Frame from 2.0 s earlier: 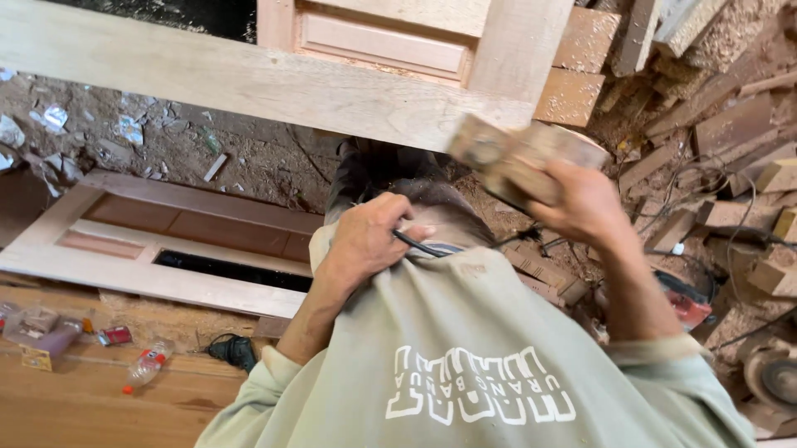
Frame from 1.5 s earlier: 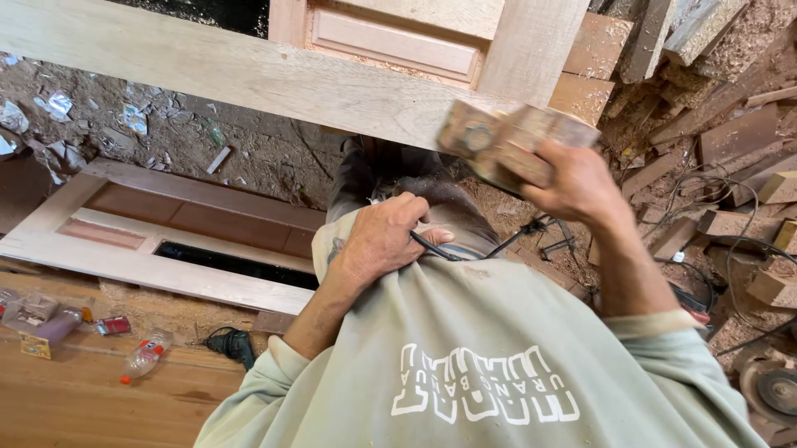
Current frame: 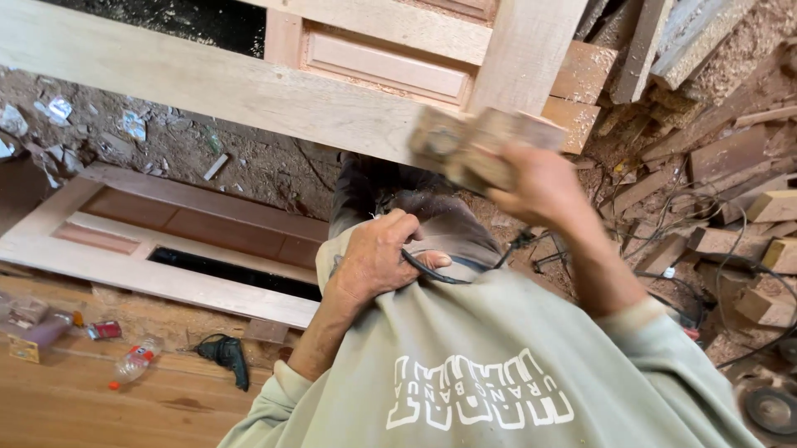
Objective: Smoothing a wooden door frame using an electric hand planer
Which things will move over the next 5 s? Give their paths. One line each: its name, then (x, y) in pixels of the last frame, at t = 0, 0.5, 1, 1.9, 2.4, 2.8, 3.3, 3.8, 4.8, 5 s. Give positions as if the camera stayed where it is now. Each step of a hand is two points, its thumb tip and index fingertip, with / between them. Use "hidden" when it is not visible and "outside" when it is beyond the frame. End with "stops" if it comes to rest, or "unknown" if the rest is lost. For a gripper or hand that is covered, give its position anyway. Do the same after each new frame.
electric hand planer: (486, 149) (486, 139) (431, 135) (466, 134) (254, 85) (439, 143) (557, 185) (414, 135) (554, 212) (518, 194)
black power cord: (442, 277) (447, 273) (432, 279) (432, 273) (390, 264) (395, 283) (464, 290) (422, 283) (469, 302) (463, 303)
left hand: (448, 261)/(417, 240) (448, 254)/(414, 239) (432, 259)/(400, 246) (431, 255)/(404, 237) (384, 249)/(359, 237) (394, 265)/(367, 243) (457, 275)/(425, 250) (423, 266)/(394, 244) (463, 286)/(431, 261) (463, 285)/(429, 261)
right hand: (486, 198)/(497, 172) (502, 174)/(513, 160) (438, 175)/(440, 161) (484, 166)/(496, 153) (273, 105)/(276, 97) (435, 188)/(443, 157) (579, 225)/(580, 205) (423, 179)/(432, 155) (572, 256)/(577, 244) (527, 240)/(530, 224)

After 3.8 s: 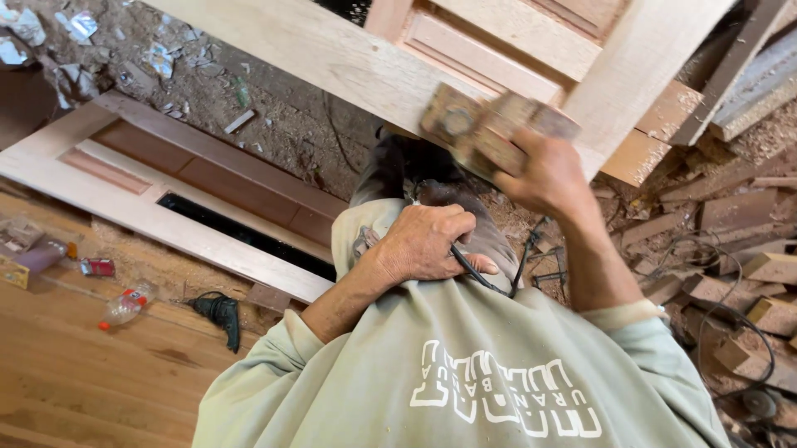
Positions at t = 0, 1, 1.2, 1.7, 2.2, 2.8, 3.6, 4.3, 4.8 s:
electric hand planer: (496, 136) (607, 237) (578, 214) (483, 163) (611, 230) (411, 115) (609, 215) (345, 71) (474, 137)
black power cord: (488, 284) (526, 310) (522, 310) (498, 309) (534, 319) (460, 288) (515, 291) (371, 277) (341, 282)
left hand: (495, 268)/(463, 240) (524, 294)/(493, 264) (526, 292)/(492, 263) (504, 295)/(477, 266) (531, 305)/(498, 273) (472, 279)/(441, 251) (500, 276)/(475, 253) (378, 245)/(382, 209) (273, 201)/(338, 166)
right hand: (495, 181)/(507, 159) (617, 282)/(623, 272) (578, 260)/(583, 244) (463, 207)/(468, 177) (619, 278)/(629, 258) (404, 161)/(411, 137) (625, 263)/(629, 245) (347, 120)/(358, 92) (467, 175)/(480, 150)

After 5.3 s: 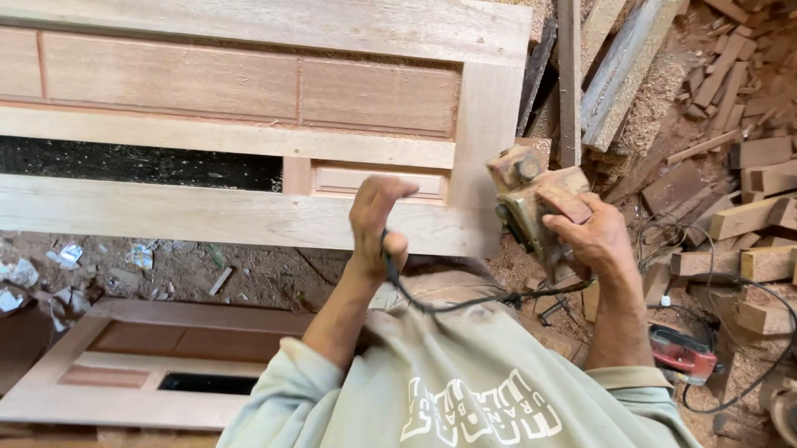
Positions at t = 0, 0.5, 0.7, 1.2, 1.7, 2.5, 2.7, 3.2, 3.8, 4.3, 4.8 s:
electric hand planer: (542, 205) (581, 68) (557, 44) (470, 20) (498, 9) (672, 127) (662, 158) (637, 156) (635, 146) (622, 150) (615, 156)
black power cord: (438, 310) (508, 189) (511, 178) (500, 178) (509, 170) (510, 205) (509, 237) (530, 227) (527, 234) (525, 229) (517, 239)
left hand: (395, 258)/(417, 190) (486, 133)/(454, 112) (482, 125)/(448, 113) (470, 131)/(438, 116) (471, 129)/(440, 115) (452, 147)/(435, 129) (460, 187)/(438, 158) (462, 169)/(440, 139) (471, 224)/(455, 197) (465, 226)/(454, 197) (458, 234)/(443, 209)
right hand: (546, 222)/(561, 210) (595, 89)/(601, 77) (581, 63)/(578, 48) (499, 29)/(494, 17) (526, 11)/outside (694, 127)/(699, 112) (677, 165)/(681, 149) (651, 168)/(654, 154) (646, 159)/(649, 145) (634, 163)/(637, 156) (625, 169)/(629, 162)

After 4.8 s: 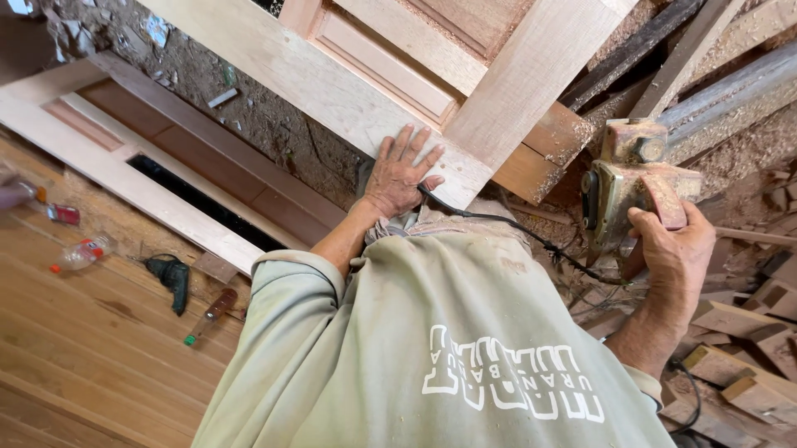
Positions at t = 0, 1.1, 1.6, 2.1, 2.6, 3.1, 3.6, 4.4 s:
electric hand planer: (638, 194) (443, 199) (427, 179) (444, 148) (479, 98) (500, 34) (444, 177) (482, 141)
black power cord: (491, 218) (334, 151) (318, 145) (312, 134) (310, 129) (333, 125) (309, 133) (319, 137)
left hand: (439, 181)/(441, 148) (324, 13)/outside (329, 11)/outside (328, 11)/outside (329, 14)/outside (324, 14)/outside (310, 4)/outside (324, 13)/outside
right hand: (636, 212)/(646, 208) (439, 214)/(452, 214) (410, 188)/(426, 196) (430, 160)/(442, 168) (471, 107)/(480, 111) (517, 50)/(519, 50) (443, 186)/(448, 190) (471, 154)/(484, 161)

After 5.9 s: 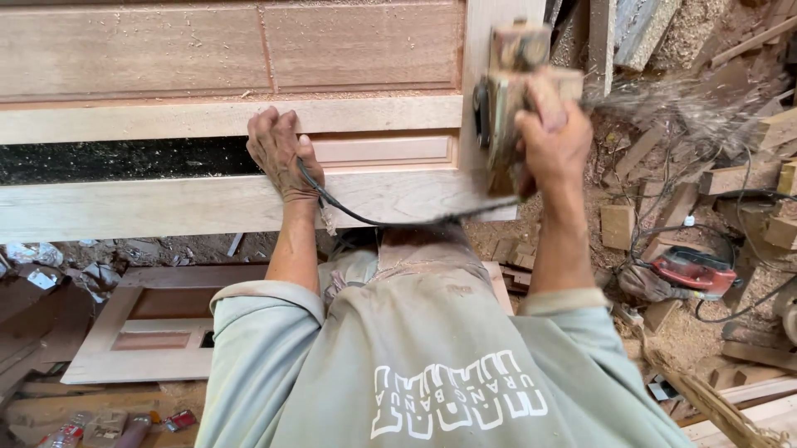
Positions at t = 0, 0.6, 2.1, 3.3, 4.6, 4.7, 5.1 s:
electric hand planer: (523, 106) (533, 122) outside outside outside outside outside
black power cord: (374, 223) (370, 216) (542, 125) (529, 131) (551, 100) (548, 102) (538, 117)
left hand: (304, 137)/(294, 115) (301, 144)/(293, 111) (480, 85)/(445, 54) (467, 79)/(434, 61) (463, 81)/(436, 63) stops
right hand: (523, 115)/(532, 119) (542, 132)/(540, 131) (712, 3)/outside outside outside outside outside

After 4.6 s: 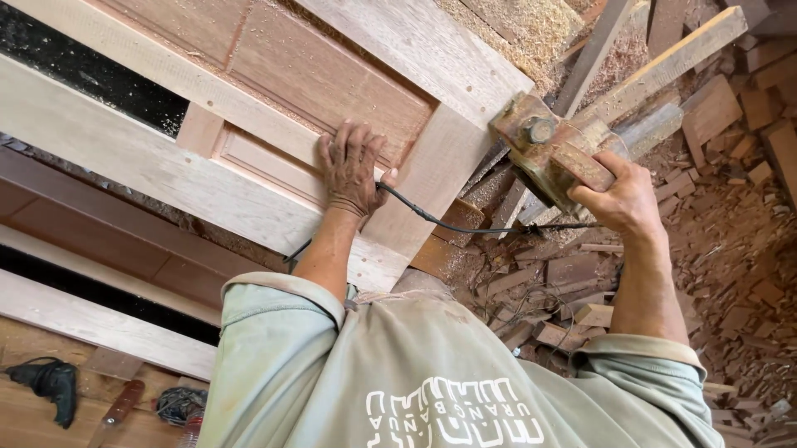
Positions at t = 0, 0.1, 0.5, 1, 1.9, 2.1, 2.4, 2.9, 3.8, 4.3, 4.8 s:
electric hand planer: (557, 154) (547, 145) (507, 106) (384, 10) (553, 120) (518, 91) (414, 29) (564, 108) (509, 66) (533, 97) outside
black power cord: (448, 227) (445, 226) (433, 232) (429, 227) (446, 222) (441, 228) (438, 227) (450, 211) (445, 223) (448, 219) (443, 211)
right hand: (581, 189)/(582, 175) (574, 180)/(572, 164) (530, 147)/(533, 124) (415, 35)/(423, 23) (578, 154)/(579, 138) (540, 130)/(544, 106) (443, 36)/(447, 20) (593, 134)/(596, 116) (534, 94)/(545, 80) (565, 122)/(568, 102) outside

